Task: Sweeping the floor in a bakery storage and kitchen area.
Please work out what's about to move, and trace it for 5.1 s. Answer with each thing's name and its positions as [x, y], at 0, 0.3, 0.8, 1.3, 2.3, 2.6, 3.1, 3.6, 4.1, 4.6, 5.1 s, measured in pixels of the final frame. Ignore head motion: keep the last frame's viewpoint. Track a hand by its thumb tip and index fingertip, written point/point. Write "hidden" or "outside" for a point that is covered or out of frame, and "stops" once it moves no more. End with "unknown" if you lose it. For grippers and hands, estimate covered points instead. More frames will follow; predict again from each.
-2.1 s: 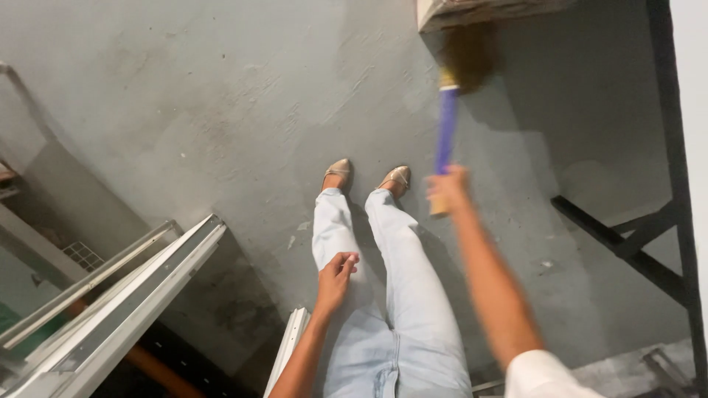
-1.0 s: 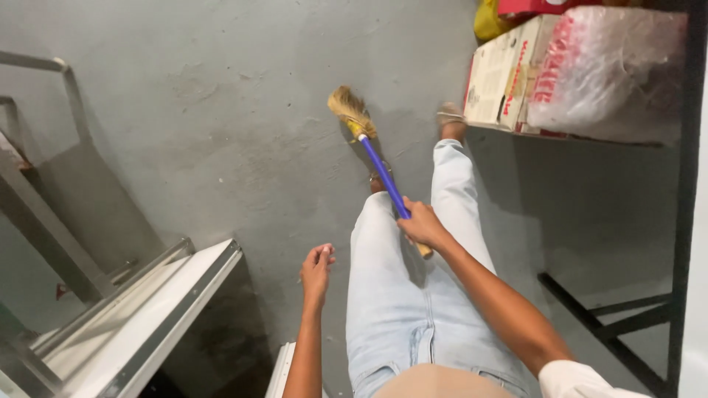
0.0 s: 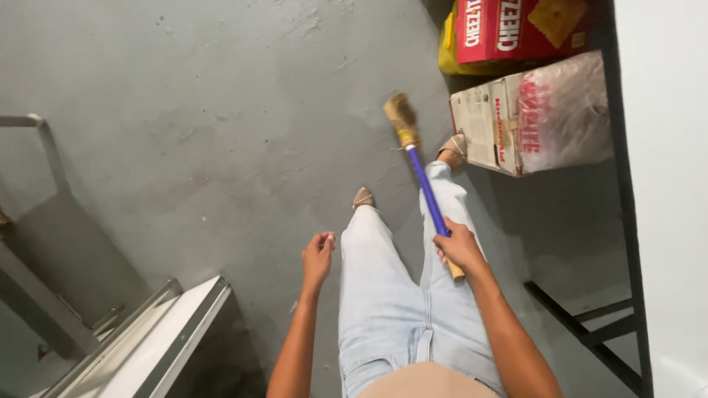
straw broom with purple handle: [416, 164] [418, 151] [449, 89] [446, 86] [492, 200] [490, 207] [488, 199] [491, 202] [414, 80] [424, 102] [360, 124]
left hand: [330, 239]/[331, 238] [323, 235]/[323, 234] [340, 231]/[341, 231] [298, 256]/[298, 261] [361, 141]/[360, 145] [349, 174]/[348, 179] [366, 170]/[366, 174] [353, 211]/[354, 215] [341, 266]/[343, 268] [288, 262]/[291, 263] [254, 254]/[261, 254]
right hand: [435, 241]/[437, 219] [439, 231]/[443, 206] [440, 174]/[446, 153] [445, 166]/[459, 145] [512, 256]/[511, 240] [514, 255]/[511, 252] [519, 253]/[522, 240] [536, 249]/[532, 248] [404, 91]/[411, 98] [451, 189]/[457, 173] [361, 132]/[362, 134]

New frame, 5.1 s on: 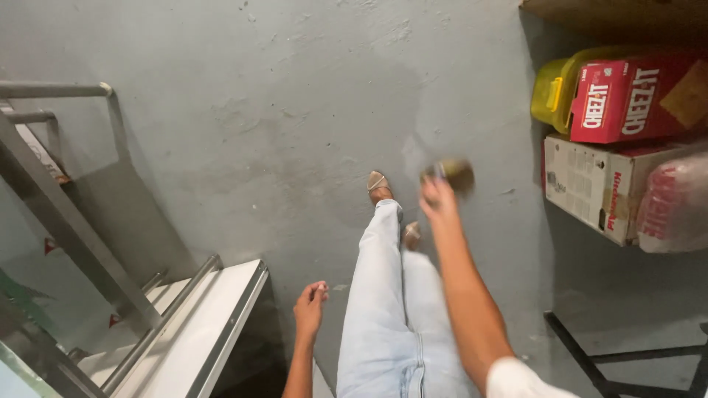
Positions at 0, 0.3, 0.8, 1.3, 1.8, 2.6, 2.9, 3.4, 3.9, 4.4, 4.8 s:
straw broom with purple handle: [440, 174] [381, 22] [355, 245] outside [415, 226] [332, 195] [363, 230] outside [272, 265] outside [189, 256]
left hand: [322, 286]/[325, 284] [331, 298]/[332, 296] [361, 290]/[363, 285] [446, 279]/[446, 276] [431, 266]/[432, 261] [450, 260]/[451, 255] [466, 290]/[467, 286] [456, 273]/[460, 268] [362, 269]/[371, 261] [362, 264]/[371, 258] [357, 243]/[366, 236]
right hand: [440, 182]/[439, 183] [401, 117]/[405, 100] [402, 253]/[394, 243] outside [467, 223]/[459, 220] [427, 182]/[413, 179] [397, 207]/[393, 210] [325, 29]/[324, 31] [306, 239]/[302, 233] [246, 26]/[246, 30] [241, 233]/[235, 227]

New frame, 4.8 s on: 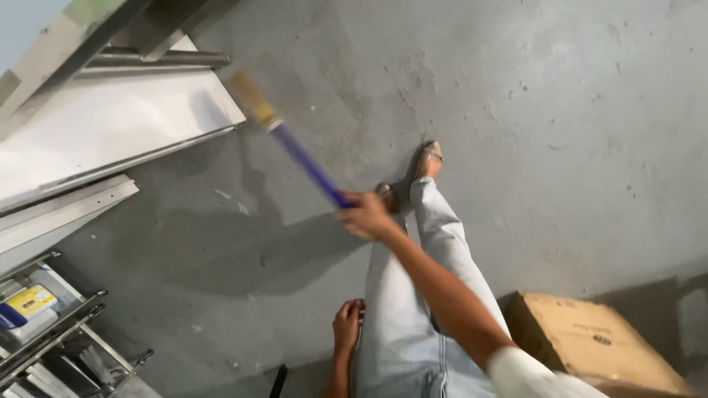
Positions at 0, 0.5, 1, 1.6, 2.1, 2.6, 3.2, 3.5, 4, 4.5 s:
straw broom with purple handle: [290, 145] [512, 67] [453, 2] outside outside outside outside outside outside outside
left hand: [358, 303]/[362, 303] [373, 289]/[374, 288] [353, 245]/[354, 242] [180, 16]/outside [197, 2]/outside [195, 5]/outside outside outside outside outside
right hand: [346, 214]/[341, 192] [557, 115]/[546, 115] [457, 129]/[462, 110] [364, 58]/[366, 51] [496, 65]/[478, 82] [313, 4]/[314, 6] [523, 59]/[529, 58] [447, 98]/[458, 86] [535, 35]/[526, 27] outside

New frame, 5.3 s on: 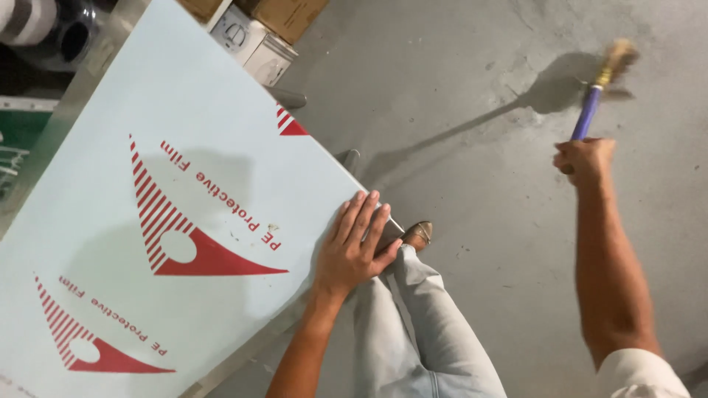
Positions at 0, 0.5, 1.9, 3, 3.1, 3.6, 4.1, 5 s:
straw broom with purple handle: [592, 102] [333, 100] [677, 138] [662, 199] [587, 252] [507, 150] [543, 316] [645, 258]
left hand: [397, 239]/[386, 204] [399, 240]/[386, 205] [385, 249]/[377, 218] [379, 244]/[375, 214] [379, 243]/[376, 212] [378, 239]/[375, 207] [374, 229]/[368, 200] [658, 193]/[662, 185]
right hand: [559, 146]/[563, 149] [385, 147]/[383, 129] [586, 221]/[587, 221] [541, 256]/[556, 252] [499, 281]/[507, 280] [503, 157]/[504, 160] [479, 324]/[481, 325] [536, 283]/[549, 290]

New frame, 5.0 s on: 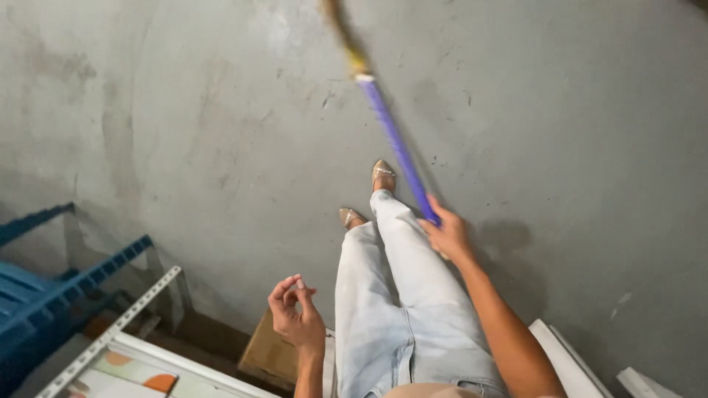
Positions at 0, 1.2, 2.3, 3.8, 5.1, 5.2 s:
straw broom with purple handle: [376, 104] [445, 75] [536, 89] outside outside outside
left hand: [299, 280]/[293, 277] [175, 141]/[175, 141] [229, 89]/[227, 88] [266, 53]/[267, 58] outside outside
right hand: [421, 220]/[429, 193] [414, 197]/[433, 175] [474, 182]/[494, 176] [437, 20]/[440, 22] outside outside

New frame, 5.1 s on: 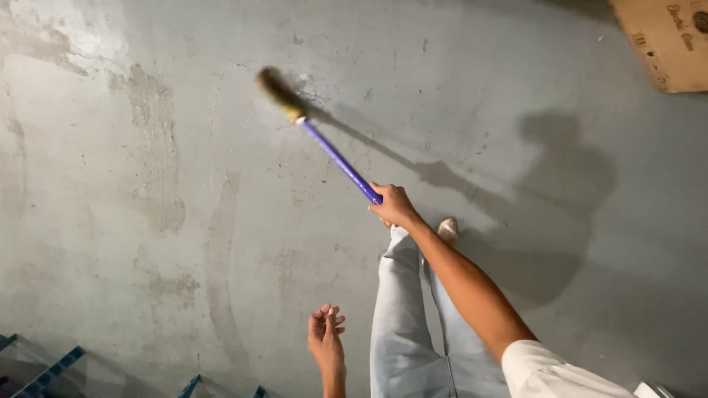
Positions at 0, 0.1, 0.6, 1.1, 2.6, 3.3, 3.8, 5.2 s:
straw broom with purple handle: [316, 136] [314, 141] [645, 96] outside [394, 38] outside outside outside
left hand: [329, 309]/[331, 308] [333, 310]/[335, 307] [390, 287]/[390, 286] [455, 253]/[453, 253] [356, 253]/[359, 251] [338, 251]/[342, 250] [338, 241]/[343, 240] [338, 244]/[343, 243]
right hand: [377, 206]/[373, 186] [393, 213]/[387, 190] [613, 149]/[617, 147] [653, 78]/[653, 54] [480, 112]/[479, 89] outside outside [354, 17]/outside

